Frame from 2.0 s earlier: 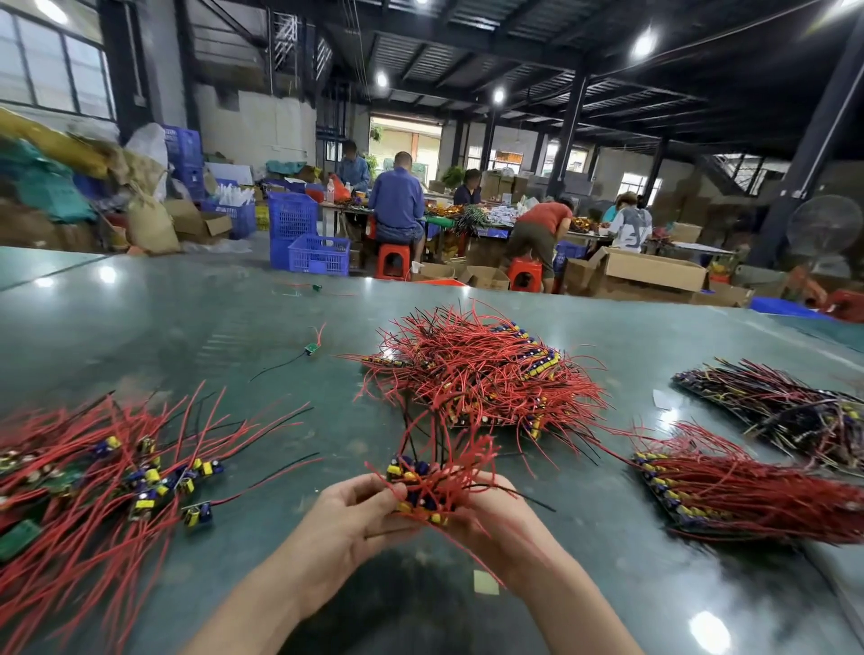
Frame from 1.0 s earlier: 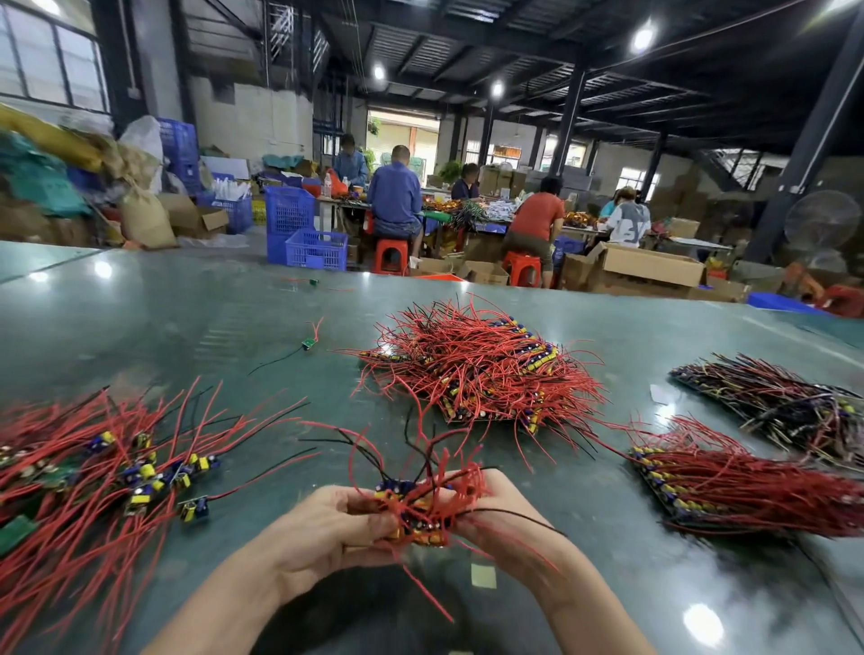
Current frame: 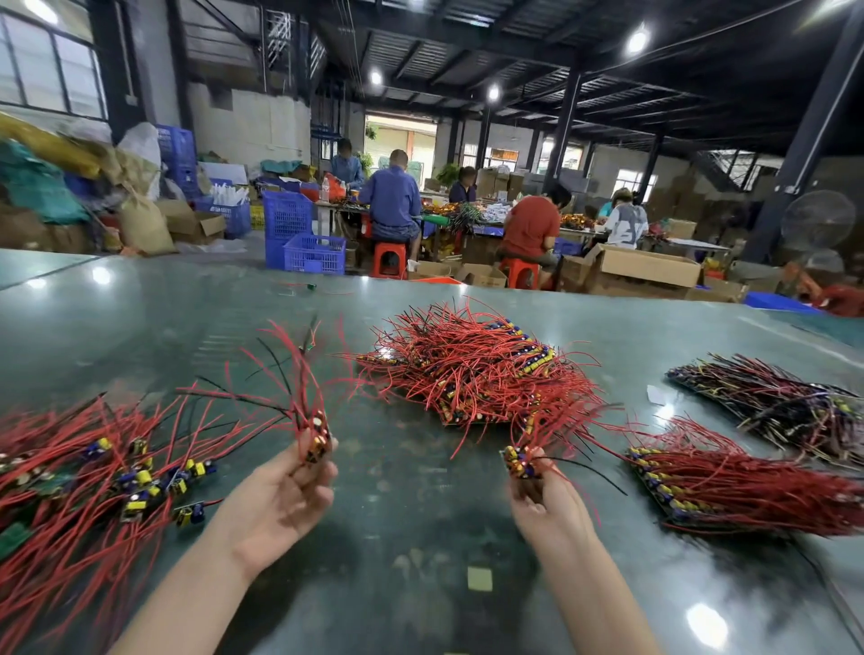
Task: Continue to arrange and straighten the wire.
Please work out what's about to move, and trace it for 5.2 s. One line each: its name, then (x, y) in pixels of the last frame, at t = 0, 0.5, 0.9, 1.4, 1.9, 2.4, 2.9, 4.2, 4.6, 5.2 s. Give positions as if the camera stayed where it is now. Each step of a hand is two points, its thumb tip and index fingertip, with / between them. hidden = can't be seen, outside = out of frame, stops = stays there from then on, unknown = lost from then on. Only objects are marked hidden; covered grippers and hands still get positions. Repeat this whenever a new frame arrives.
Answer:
strip of circuit boards with red wires: (317, 436) (365, 430) stops
short circuit board section with red wires: (514, 458) (445, 463) (399, 477) (395, 487) (395, 485) (386, 492) (367, 488) hidden hidden (424, 450)
small wired driver module: (527, 470) (456, 476) (418, 470) (419, 478) (418, 479) (410, 487) (438, 469) (438, 456) (429, 464) (416, 477)
small wired driver module: (518, 467) (446, 475) (410, 473) (410, 481) (409, 482) (401, 488) (433, 484) (423, 456) (414, 465) (399, 478)
left hand: (312, 441)/(331, 445) (386, 482)/(386, 462) (400, 494)/(401, 482) (401, 501)/(414, 487) (402, 501)/(409, 490) (394, 499)/(408, 491) (362, 487)/(374, 455) (385, 483)/(399, 462) unknown
right hand: (521, 455)/(525, 455) (460, 452)/(452, 454) (414, 477)/(409, 474) (413, 486)/(406, 483) (410, 488)/(404, 490) (405, 494)/(400, 490) (432, 478)/(431, 456) (422, 474)/(425, 442) unknown

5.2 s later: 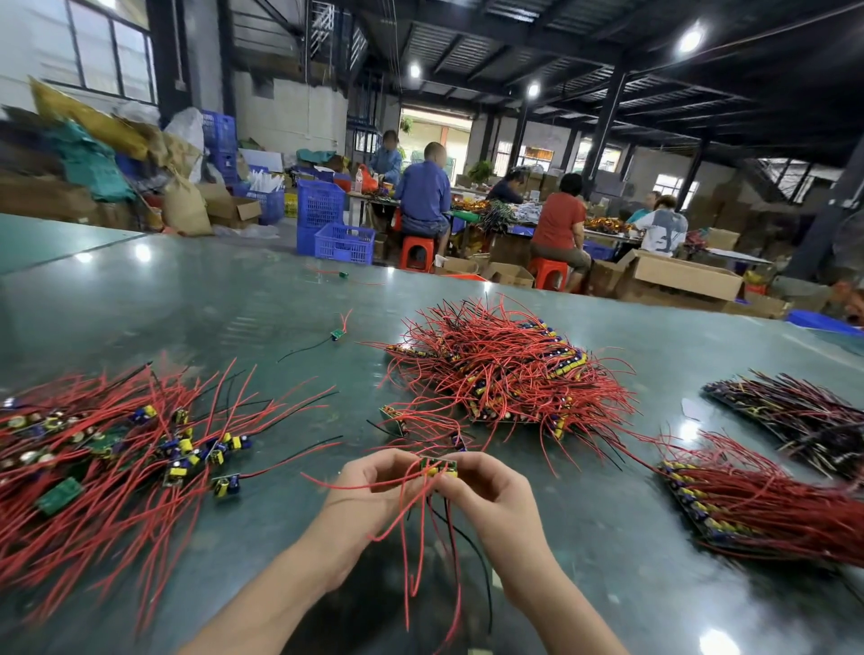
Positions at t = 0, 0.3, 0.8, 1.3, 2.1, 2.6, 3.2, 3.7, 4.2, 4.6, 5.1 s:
small wired driver module: (447, 469) (446, 472) (459, 469) (443, 479) (453, 489) (450, 498) (453, 490) (431, 485) (428, 483) (435, 485) (436, 462)
small wired driver module: (431, 469) (429, 474) (385, 478) hidden hidden hidden hidden hidden hidden hidden hidden
left hand: (422, 481)/(428, 459) (425, 482)/(434, 461) (371, 467)/(407, 451) (442, 485)/(457, 474) (459, 482)/(466, 504) (451, 487)/(452, 518) (449, 481)/(453, 516) (428, 474)/(431, 508) (438, 477)/(421, 496) (425, 490)/(431, 501) (431, 472)/(428, 482)
right hand: (431, 480)/(434, 470) (434, 484)/(429, 474) (455, 458)/(446, 447) (444, 468)/(436, 462) (469, 461)/(460, 459) (471, 459)/(471, 462) (505, 438)/(495, 447) (512, 436)/(503, 439) (530, 434)/(517, 439) (540, 432)/(525, 437) (483, 433)/(464, 431)

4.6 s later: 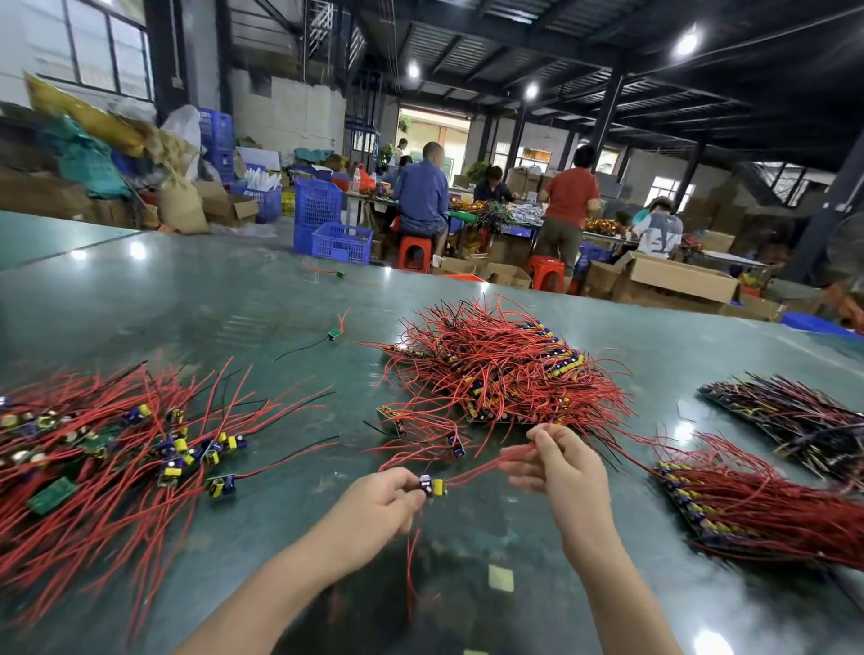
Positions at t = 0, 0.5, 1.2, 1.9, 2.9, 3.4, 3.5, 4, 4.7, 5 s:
small wired driver module: (432, 486) (433, 463) (445, 485) (443, 474) (421, 482) (444, 498) (435, 483) (442, 465) (443, 470) (452, 460)
left hand: (422, 491)/(429, 502) (428, 473)/(426, 483) (441, 495)/(443, 507) (443, 473)/(449, 496) (435, 481)/(435, 507) (442, 501)/(435, 513) (437, 488)/(435, 503) (428, 477)/(446, 500) (427, 483)/(433, 508) (422, 481)/(426, 501)
right hand: (537, 433)/(522, 438) (481, 434)/(461, 432) (446, 474)/(433, 479) (448, 469)/(448, 470) (529, 437)/(520, 437) (548, 422)/(536, 417) (535, 417)/(501, 419) (451, 463)/(446, 454) (439, 477)/(439, 485) (448, 470)/(446, 472)

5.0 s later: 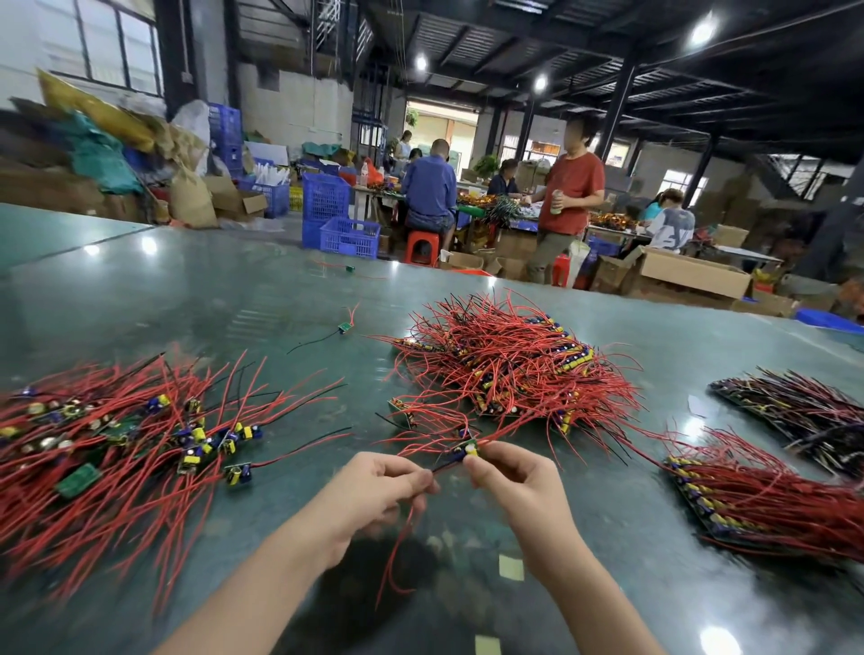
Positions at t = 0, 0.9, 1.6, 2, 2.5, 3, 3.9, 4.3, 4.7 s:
small wired driver module: (464, 451) (508, 430) (477, 446) (421, 441) (253, 445) stops
small wired driver module: hidden (407, 487) (409, 488) (409, 488) (403, 485) (437, 468) (460, 476) (459, 487) (449, 490)
left hand: (434, 471)/(438, 491) (418, 458)/(417, 483) (379, 425)/(380, 398) (420, 454)/(427, 429) (376, 464)/(397, 419) (442, 472)/(441, 476) (457, 486)/(466, 504) (474, 502)/(479, 501) (451, 478)/(460, 503)
right hand: (459, 460)/(457, 462) (501, 436)/(495, 431) (469, 452)/(468, 457) (441, 463)/(426, 468) (436, 497)/(410, 479) (428, 482)/(428, 440) (472, 454)/(461, 454) (463, 458)/(457, 453) (454, 459)/(458, 460)

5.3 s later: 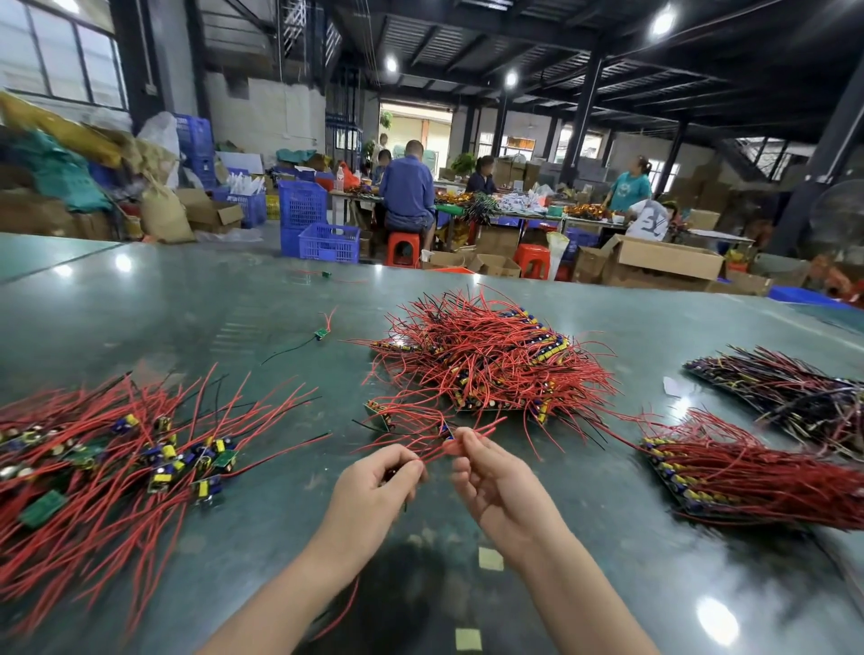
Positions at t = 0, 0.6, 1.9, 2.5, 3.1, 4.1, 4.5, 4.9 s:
small wired driver module: (397, 474) (416, 485) (426, 499) (421, 509) (403, 467) (368, 440) (348, 436) (336, 442)
left hand: (418, 464)/(425, 483) (426, 475)/(434, 498) (434, 494)/(442, 515) (434, 488)/(440, 508) (396, 449)/(417, 458) (383, 441)/(387, 437) (362, 431)/(364, 426) (345, 432)/(346, 430)
right hand: (455, 437)/(448, 436) (486, 424)/(480, 425) (516, 422)/(512, 414) (521, 410)/(509, 407) (404, 485)/(404, 501) (398, 483)/(392, 500) (392, 494)/(386, 506) (379, 516)/(374, 526)

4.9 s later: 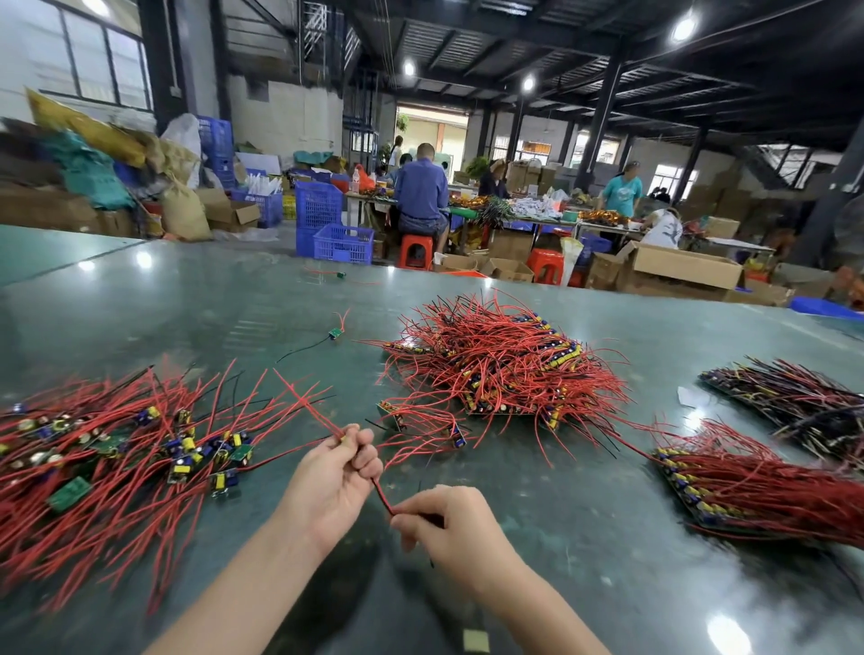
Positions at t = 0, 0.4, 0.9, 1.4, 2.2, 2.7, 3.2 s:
strip of circuit boards with red wires: (391, 413) (391, 413) (391, 413) (391, 413) (399, 416) (377, 410) (353, 425)
short circuit board section with red wires: (458, 436) (458, 436) (458, 436) (458, 436) (458, 436) (458, 436) (435, 445)
small wired driver module: (350, 440) (324, 427) (309, 419) (276, 387) (210, 447) stops
left hand: (358, 430)/(359, 428) (335, 419)/(333, 416) (321, 411)/(321, 407) (282, 385)/(279, 380) (383, 410)/(395, 380) (379, 413)/(376, 387) (424, 435)/(445, 422)
right hand: (390, 515)/(385, 525) (390, 519)/(384, 529) (388, 522)/(387, 536) (393, 502)/(390, 515) (441, 472)/(433, 479) (457, 466)/(449, 475) (467, 467)/(447, 458)

